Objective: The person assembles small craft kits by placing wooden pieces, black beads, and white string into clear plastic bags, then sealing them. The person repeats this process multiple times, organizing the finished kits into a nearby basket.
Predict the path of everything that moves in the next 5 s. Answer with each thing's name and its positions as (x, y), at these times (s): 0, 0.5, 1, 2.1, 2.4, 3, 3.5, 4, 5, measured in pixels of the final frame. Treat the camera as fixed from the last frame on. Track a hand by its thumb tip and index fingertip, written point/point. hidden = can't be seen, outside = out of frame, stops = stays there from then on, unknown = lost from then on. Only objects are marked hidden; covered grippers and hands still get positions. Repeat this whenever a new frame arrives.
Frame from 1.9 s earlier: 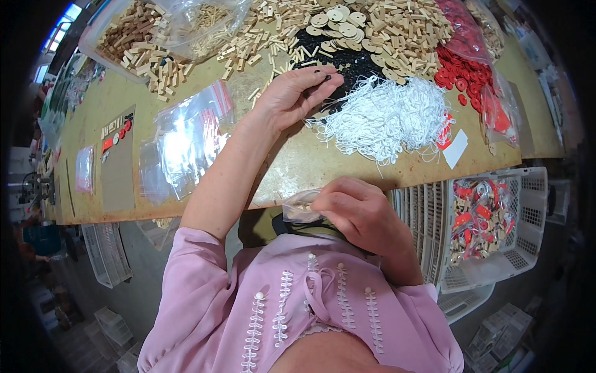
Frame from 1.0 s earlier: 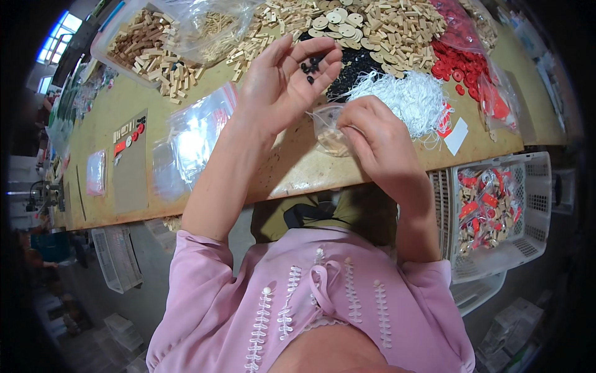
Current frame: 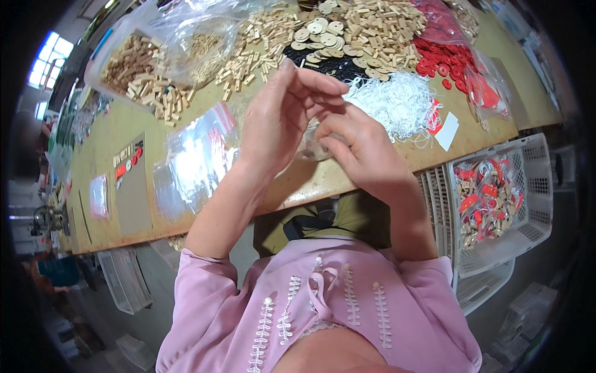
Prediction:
clear zip bag: (315, 142) (377, 150) (374, 135) (406, 124) (413, 126) (419, 127) (413, 126) (417, 128) (415, 132)
round wooden disc: hidden (333, 41) (393, 117) hidden hidden hidden hidden hidden hidden
left hand: (278, 59)/(329, 83) (333, 51)/(331, 48) (385, 102)/(387, 95) (407, 102)/(424, 96) (380, 52)/(384, 46) (374, 56)/(370, 53) (394, 59)/(397, 53) (383, 66)/(392, 64) (399, 65)/(396, 57)
right hand: (326, 140)/(324, 136) (398, 158)/(398, 154) (400, 141)/(398, 136) (424, 133)/(421, 129) (428, 141)/(427, 135) (433, 138)/(433, 132) (428, 139)/(427, 134) (430, 141)/(430, 134) (427, 146)/(430, 138)

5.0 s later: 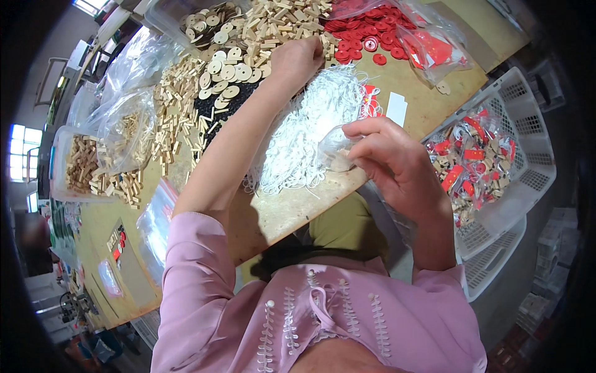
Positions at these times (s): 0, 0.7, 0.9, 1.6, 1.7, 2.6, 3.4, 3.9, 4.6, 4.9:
clear zip bag: (337, 150) (387, 125) (360, 132) (310, 166) (303, 174) (269, 180) (254, 172) (272, 184) (243, 174) (248, 175)
bunch of short wooden blocks: hidden (293, 59) (277, 57) (304, 98) (300, 113) hidden hidden hidden hidden hidden
red plastic wheels: hidden hidden hidden hidden hidden (383, 56) (381, 42) (273, 150) (245, 174) (250, 176)
red flag sticker with white back: (397, 108) (397, 108) (397, 108) (397, 108) (397, 108) (397, 108) (397, 108) (397, 108) (397, 108) (394, 126)
left hand: (322, 60)/(316, 52) (304, 64)/(301, 58) (286, 60)/(281, 54) (272, 47)/(338, 75) (254, 52)/(335, 87) (254, 193)/(251, 191) (252, 193)/(248, 193) (262, 190)/(253, 185) (230, 174)/(225, 173) (236, 177)/(231, 176)
right hand: (360, 159)/(357, 152) (415, 128)/(414, 121) (388, 134)/(388, 130) (332, 168)/(327, 162) (323, 171)/(318, 165) (375, 60)/(386, 49) (377, 47)/(382, 43) (280, 148)/(258, 139) (402, 141)/(409, 128) (402, 157)/(406, 145)

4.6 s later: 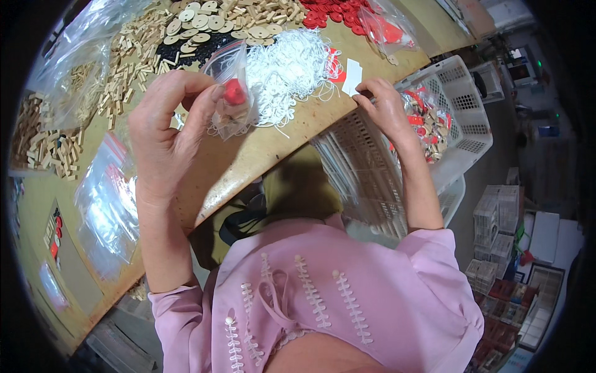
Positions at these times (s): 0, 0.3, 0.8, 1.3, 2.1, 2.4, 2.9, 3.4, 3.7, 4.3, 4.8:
clear zip bag: (230, 91) (234, 95) (245, 115) (234, 134) (237, 138) (231, 182) (246, 196) (256, 182) (248, 182) (212, 160) (202, 172)
red plastic wheels: (233, 91) (235, 97) (249, 120) (239, 135) hidden hidden hidden hidden hidden hidden hidden
red flag sticker with white back: (352, 77) (352, 83) (361, 65) (252, 98) (230, 141) (221, 193) (243, 204) (256, 191) (247, 189) (203, 167) (192, 180)
knotted white string: hidden hidden hidden hidden (148, 158) (148, 158) (148, 158) (188, 128) (168, 141) (171, 187) (162, 209)
left hand: (215, 92)/(210, 90) (220, 97)/(214, 95) (248, 113)/(239, 110) (225, 126)/(219, 123) (222, 128)/(215, 123) (224, 163)/(215, 159) (204, 162)/(203, 148) (182, 118)/(175, 121) (155, 126)/(156, 126) (210, 181)/(204, 165) (217, 198)/(193, 165)
right hand: (355, 99)/(361, 89) (357, 111)/(361, 101) (392, 59)/(386, 53) (276, 63)/(267, 58) (249, 132)/(249, 116) (246, 174)/(253, 168) (265, 182)/(259, 175) (272, 165)/(267, 164) (276, 166)/(267, 166) (234, 171)/(225, 165) (229, 170)/(216, 166)

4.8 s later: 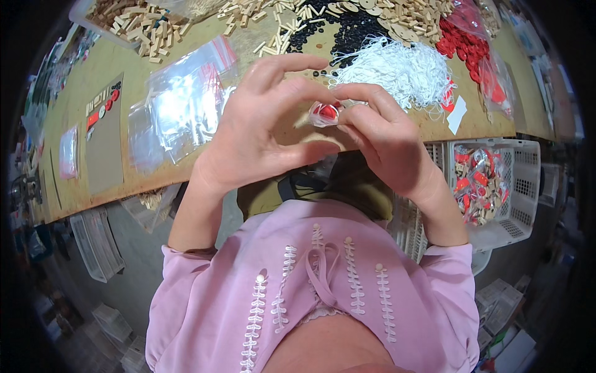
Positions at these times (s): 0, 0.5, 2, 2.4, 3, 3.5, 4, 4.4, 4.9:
clear zip bag: (327, 114) (332, 114) (514, 181) hidden hidden hidden hidden hidden hidden
red flag sticker with white back: (328, 113) (333, 116) (515, 178) hidden hidden hidden hidden hidden hidden
clear zip bag: hidden hidden hidden (221, 111) (226, 108) (264, 126) (273, 121) (285, 120) (285, 120)
left hand: (330, 144)/(329, 103) (326, 109)/(323, 100) (315, 128)/(305, 130) (217, 114)/(208, 120) (213, 117)/(207, 120) (247, 128)/(241, 125) (252, 124)/(246, 118) (278, 128)/(272, 121) (281, 149)/(274, 146)
right hand: (347, 127)/(340, 117) (349, 110)/(349, 101) (525, 197)/(530, 187) (407, 123)/(398, 113) (282, 122)/(276, 126) (275, 118)/(272, 122) (284, 124)/(280, 131) (285, 120)/(287, 130) (306, 111)/(306, 123)

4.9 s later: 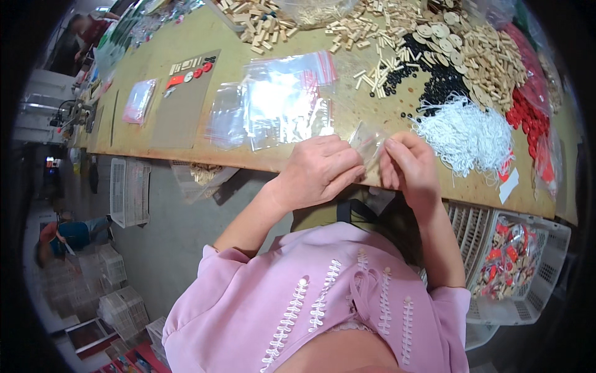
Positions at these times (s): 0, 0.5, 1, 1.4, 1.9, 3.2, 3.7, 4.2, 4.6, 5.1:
clear zip bag: (367, 147) (336, 158) (349, 113) (339, 100) (350, 105) (348, 99) (352, 106) (364, 97) (355, 116) (357, 109)
long wooden blocks: hidden hidden (266, 43) (338, 69) (351, 74) hidden (363, 119) (372, 110) (369, 115) (366, 121)
left hand: (358, 172)/(353, 167) (269, 79)/(282, 64) (262, 51)/(266, 44) (327, 79)/(335, 51) (339, 88)/(361, 66) (366, 58)/(373, 44) (373, 56)/(360, 50) (370, 40)/(366, 44) (351, 50)/(349, 48) (369, 66)/(365, 66)
right hand: (387, 146)/(385, 156) (363, 148)/(357, 141) (361, 102)/(358, 99) (365, 103)/(359, 100) (369, 98)/(363, 95) (368, 99)/(364, 96) (363, 104)/(358, 104) (376, 87)/(372, 83) (363, 118)/(359, 116) (366, 110)/(361, 107)

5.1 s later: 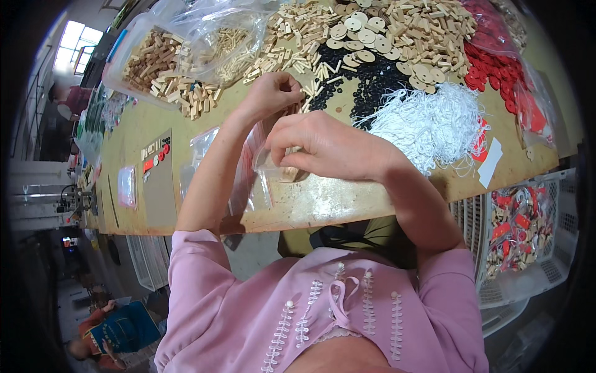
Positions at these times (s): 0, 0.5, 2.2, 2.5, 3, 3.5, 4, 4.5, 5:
clear zip bag: (279, 162) (286, 143) (343, 207) (340, 208) (339, 208) (337, 209) (356, 147) (326, 163) (381, 180)
long wooden blocks: (290, 173) (291, 156) hidden hidden hidden hidden hidden hidden hidden
thin wooden dowels: (304, 95) (281, 107) hidden hidden hidden hidden hidden hidden hidden
handful of black beads: hidden hidden (360, 82) (356, 97) (360, 96) (359, 96) (313, 90) hidden hidden
left hand: (300, 95)/(296, 97) (269, 105)/(272, 94) (349, 68)/(365, 71) (336, 81)/(366, 78) (345, 91)/(370, 76) (352, 97)/(369, 76) (279, 67)/(313, 63) (257, 116)/(312, 107) (358, 57)/(363, 48)
right hand: (287, 162)/(281, 161) (297, 130)/(295, 129) (369, 212)/(364, 209) (373, 211)/(366, 207) (366, 212)/(364, 207) (363, 215)/(360, 209) (369, 168)/(364, 157) (327, 183)/(325, 165) (397, 197)/(395, 192)

